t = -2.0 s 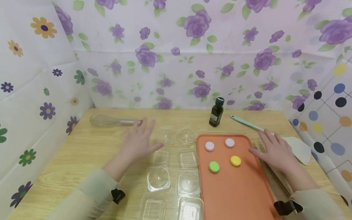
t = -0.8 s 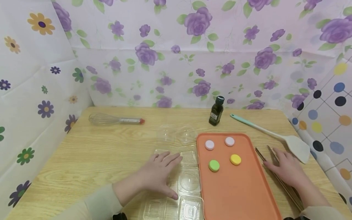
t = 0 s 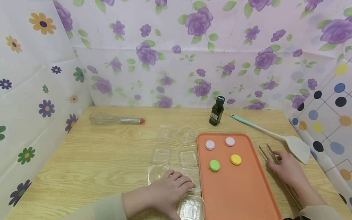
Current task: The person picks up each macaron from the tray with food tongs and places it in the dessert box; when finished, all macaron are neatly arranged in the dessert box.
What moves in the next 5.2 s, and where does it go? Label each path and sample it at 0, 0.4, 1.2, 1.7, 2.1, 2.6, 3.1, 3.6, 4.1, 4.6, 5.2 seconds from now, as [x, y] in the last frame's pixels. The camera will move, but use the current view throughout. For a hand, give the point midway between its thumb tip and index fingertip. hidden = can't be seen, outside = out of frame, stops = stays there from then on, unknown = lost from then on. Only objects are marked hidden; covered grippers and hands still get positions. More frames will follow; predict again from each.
metal food tongs: [284, 175] [284, 173] [270, 174] [265, 173] [264, 173] [264, 173] [258, 181] [253, 192] [247, 205] [241, 207] [239, 207]
yellow macaron: [236, 159] [236, 159] [236, 159] [236, 159] [236, 159] [234, 160] [220, 168] [208, 184] [198, 202] [194, 205] [192, 207]
right hand: [264, 155] [262, 155] [245, 164] [241, 165] [240, 165] [239, 166] [228, 172] [215, 185] [207, 201] [202, 205] [201, 206]

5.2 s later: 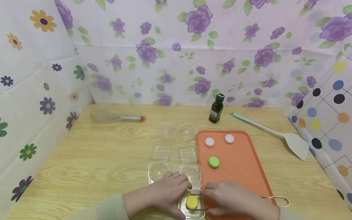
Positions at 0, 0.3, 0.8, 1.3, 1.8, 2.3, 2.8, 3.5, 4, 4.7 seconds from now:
metal food tongs: [238, 202] [238, 202] [238, 202] [243, 202] [246, 194] [250, 181] [253, 175] [249, 173] [249, 173] [248, 170]
right hand: [201, 201] [200, 201] [201, 200] [204, 200] [210, 190] [217, 173] [223, 166] [221, 165] [221, 165] [218, 163]

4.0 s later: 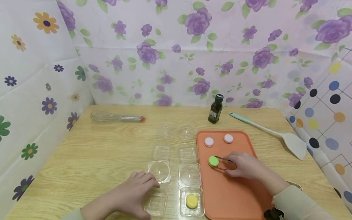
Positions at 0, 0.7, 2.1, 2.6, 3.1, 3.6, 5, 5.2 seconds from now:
metal food tongs: [248, 172] [247, 169] [213, 186] [203, 194] [200, 193] [201, 194] [234, 183] [239, 180]
green macaron: [213, 161] [209, 158] [170, 189] [160, 200] [158, 200] [159, 201] stops
left hand: [153, 200] [155, 200] [157, 200] [156, 199] [156, 200] [156, 200] [158, 191] [160, 185]
right hand: [221, 164] [218, 162] [183, 187] [173, 196] [172, 198] [173, 198] [201, 176] [206, 172]

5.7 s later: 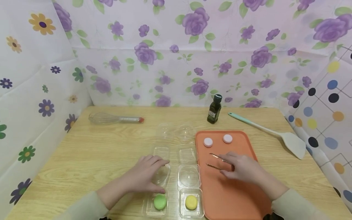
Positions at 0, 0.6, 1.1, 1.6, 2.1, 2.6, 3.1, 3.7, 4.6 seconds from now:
metal food tongs: [244, 171] [251, 157] [253, 154] [254, 153] [253, 152] [250, 153] stops
left hand: [166, 174] [170, 159] [176, 153] [182, 149] stops
right hand: [216, 163] [227, 148] [232, 145] [233, 143] [230, 144] stops

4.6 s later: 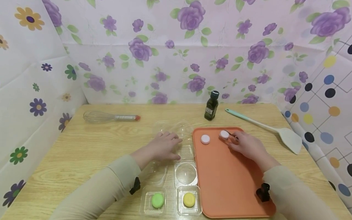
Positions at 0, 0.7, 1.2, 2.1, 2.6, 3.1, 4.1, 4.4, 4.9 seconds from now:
metal food tongs: [246, 150] [242, 146] [232, 151] [222, 151] [221, 151] [221, 152] [233, 151] [237, 151] [241, 151]
pale pink macaron: [224, 134] [216, 133] [198, 141] [187, 148] [186, 150] stops
left hand: [180, 148] [180, 147] [180, 147] [180, 147] [180, 147] [180, 147] [174, 146] [164, 145] [156, 144]
right hand: [227, 140] [220, 138] [204, 145] [193, 149] [193, 151] [192, 152] [205, 146] [210, 145] [215, 144]

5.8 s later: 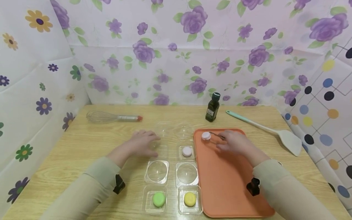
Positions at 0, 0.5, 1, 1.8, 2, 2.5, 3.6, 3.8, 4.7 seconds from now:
metal food tongs: [240, 149] [234, 142] [228, 142] [209, 147] [204, 147] [200, 146] [196, 150] [199, 148] [229, 145]
pale pink macaron: [206, 136] [201, 129] [193, 131] [173, 141] [169, 142] [165, 144] [164, 148] stops
right hand: [214, 141] [210, 135] [202, 136] [183, 143] [179, 144] [175, 145] [172, 146] [173, 144] [204, 136]

